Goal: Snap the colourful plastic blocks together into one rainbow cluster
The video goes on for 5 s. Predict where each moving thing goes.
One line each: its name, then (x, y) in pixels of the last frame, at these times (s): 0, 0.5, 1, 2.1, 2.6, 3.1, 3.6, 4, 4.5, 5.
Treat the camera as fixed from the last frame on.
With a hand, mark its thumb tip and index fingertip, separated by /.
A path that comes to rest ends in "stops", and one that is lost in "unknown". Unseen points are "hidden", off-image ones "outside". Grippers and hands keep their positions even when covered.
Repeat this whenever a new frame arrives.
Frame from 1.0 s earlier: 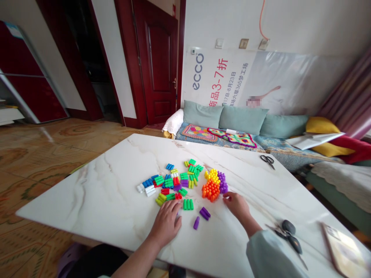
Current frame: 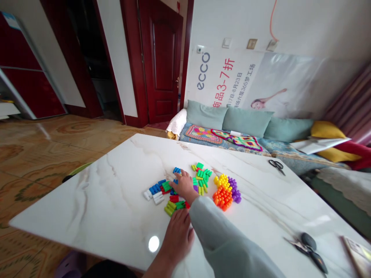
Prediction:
purple three-peg block: (196, 188) (196, 188) (196, 191) (244, 204) (239, 202) (240, 204) (240, 204) hidden hidden hidden
purple two-peg block: (196, 202) (196, 202) (196, 202) (196, 202) (196, 202) (196, 202) (200, 207) (223, 201) (250, 201) (246, 210)
right hand: (170, 182)/(175, 174) (174, 204)/(177, 195) (201, 193)/(193, 188) (248, 206)/(246, 203) (243, 206)/(242, 204) (214, 212)/(208, 207) (196, 206)/(193, 202) (215, 198)/(217, 191) (246, 201)/(242, 193) (242, 211)/(241, 209)

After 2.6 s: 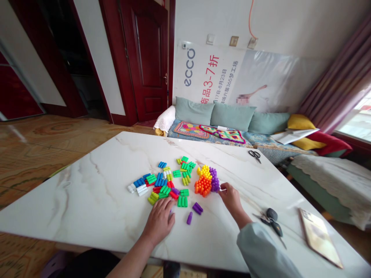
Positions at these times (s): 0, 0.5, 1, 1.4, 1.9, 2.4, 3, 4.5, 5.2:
purple two-peg block: (176, 191) (176, 191) (175, 192) (193, 184) (218, 183) (218, 192) (215, 192) (214, 191) hidden
purple two-peg block: (198, 208) (198, 208) (198, 208) (198, 208) (198, 208) (198, 208) (198, 208) (217, 200) (213, 195)
right hand: (220, 191)/(219, 189) (193, 197)/(188, 194) (176, 194)/(174, 191) (191, 185)/(194, 179) (218, 185)/(217, 179) (217, 194)/(217, 193) (218, 197)/(218, 198) (217, 201)/(217, 202) (213, 206)/(211, 203)

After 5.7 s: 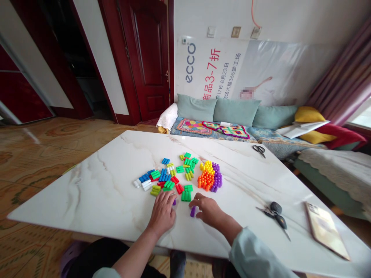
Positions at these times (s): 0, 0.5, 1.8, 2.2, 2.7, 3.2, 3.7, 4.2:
purple single-peg block: (193, 211) (222, 193) (220, 189) (220, 189) hidden hidden hidden hidden
purple single-peg block: (174, 202) hidden hidden hidden (202, 190) (223, 196) (220, 188) (219, 189)
left hand: (170, 209)/(178, 199) (173, 205)/(178, 204) (177, 208)/(175, 189) (179, 209)/(178, 191) (178, 207)/(179, 193) stops
right hand: (198, 215)/(190, 209) (222, 193)/(219, 192) (172, 215)/(164, 215) (180, 212)/(177, 210) (206, 192)/(201, 190) (226, 195)/(224, 194) (225, 190)/(220, 189) (224, 192)/(221, 190)

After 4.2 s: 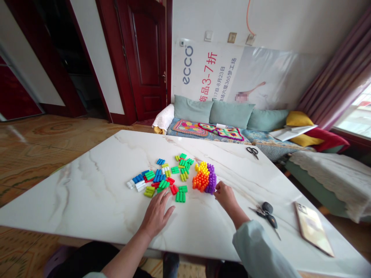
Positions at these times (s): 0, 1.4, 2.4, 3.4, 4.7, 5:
left hand: (172, 206)/(173, 194) (175, 206)/(173, 194) (175, 206)/(173, 194) (174, 205)/(173, 194) (172, 205)/(173, 199) (169, 207)/(175, 201)
right hand: (218, 192)/(215, 190) (196, 210)/(200, 215) (196, 210)/(201, 215) (196, 208)/(199, 215) (198, 208)/(200, 214) (203, 206)/(204, 209)

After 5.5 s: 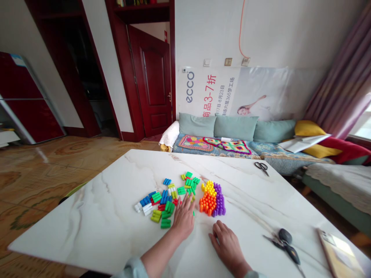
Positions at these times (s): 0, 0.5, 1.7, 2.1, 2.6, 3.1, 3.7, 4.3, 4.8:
green three-peg block: hidden hidden hidden hidden (186, 192) (189, 187) (194, 180) (201, 182) (197, 187)
green two-peg block: hidden hidden (189, 217) (189, 199) (189, 198) (192, 200) stops
left hand: (192, 214)/(198, 201) (198, 190)/(201, 183) (192, 226)/(195, 216) (189, 208)/(194, 204) (184, 202)/(191, 199) (193, 189)/(192, 188) (194, 183)/(196, 181) (201, 184)/(204, 181) (195, 188)/(198, 185)

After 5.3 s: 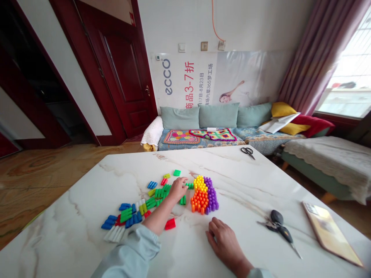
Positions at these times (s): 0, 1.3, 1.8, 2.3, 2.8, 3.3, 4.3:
green three-peg block: (177, 172) (178, 170) (185, 184) (190, 189) stops
left hand: (185, 187)/(188, 181) (181, 177)/(182, 172) (181, 186)/(183, 182) (189, 190)/(190, 187) (185, 254)/(189, 237) (182, 264)/(185, 237) (158, 198)/(166, 191)
right hand: (210, 230)/(212, 236) (209, 230)/(212, 236) (210, 230)/(212, 236) (210, 231)/(212, 236) (210, 231)/(212, 236) (198, 229)/(200, 234) (180, 226)/(182, 232)

